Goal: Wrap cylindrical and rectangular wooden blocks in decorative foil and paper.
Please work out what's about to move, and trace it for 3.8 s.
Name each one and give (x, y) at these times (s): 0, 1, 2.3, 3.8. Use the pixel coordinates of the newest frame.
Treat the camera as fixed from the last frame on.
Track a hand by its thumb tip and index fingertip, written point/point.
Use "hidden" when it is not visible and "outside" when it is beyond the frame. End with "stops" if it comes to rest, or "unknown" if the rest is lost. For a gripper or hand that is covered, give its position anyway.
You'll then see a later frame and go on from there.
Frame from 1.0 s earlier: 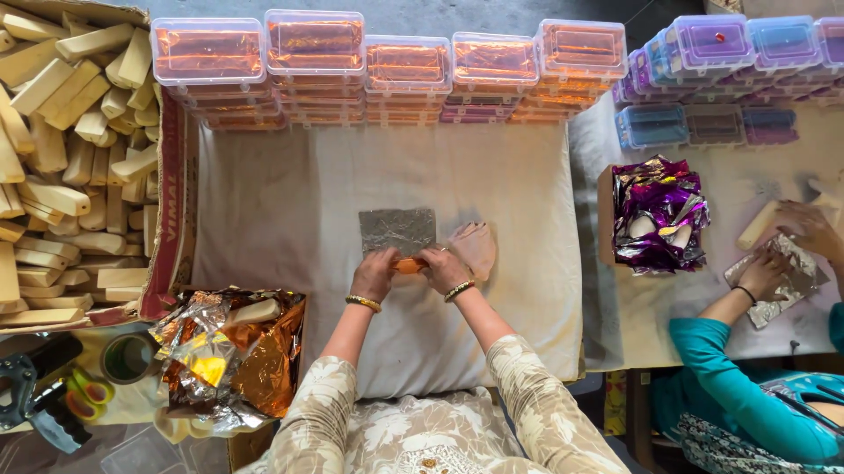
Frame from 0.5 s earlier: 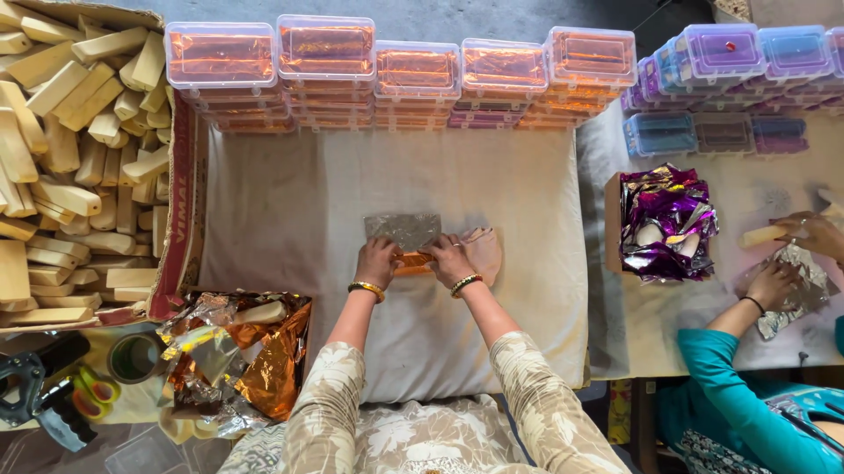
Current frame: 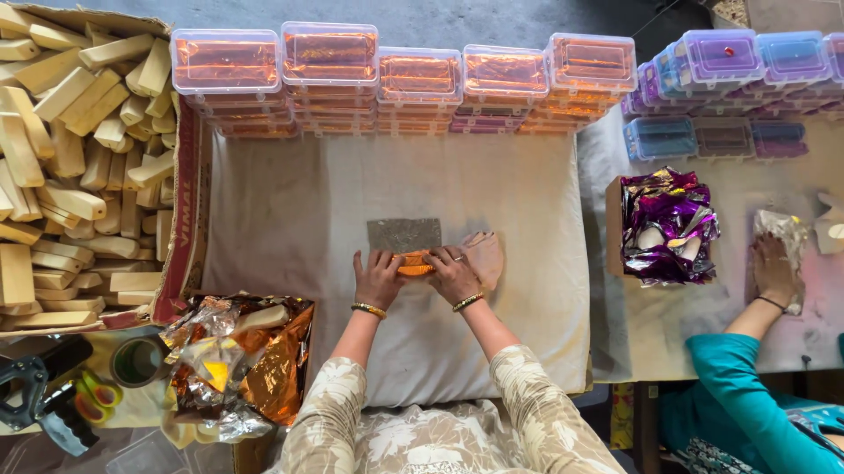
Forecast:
orange and silver foil sheet around a wooden stick: (407, 246) (413, 247) (414, 237) (401, 227)
left hand: (404, 280)/(402, 259) (401, 259)/(397, 246) (386, 241)/(401, 229) (396, 363)/(403, 334)
right hand: (427, 277)/(425, 258) (429, 259)/(428, 243) (430, 247)/(424, 227) (430, 238)/(426, 215)

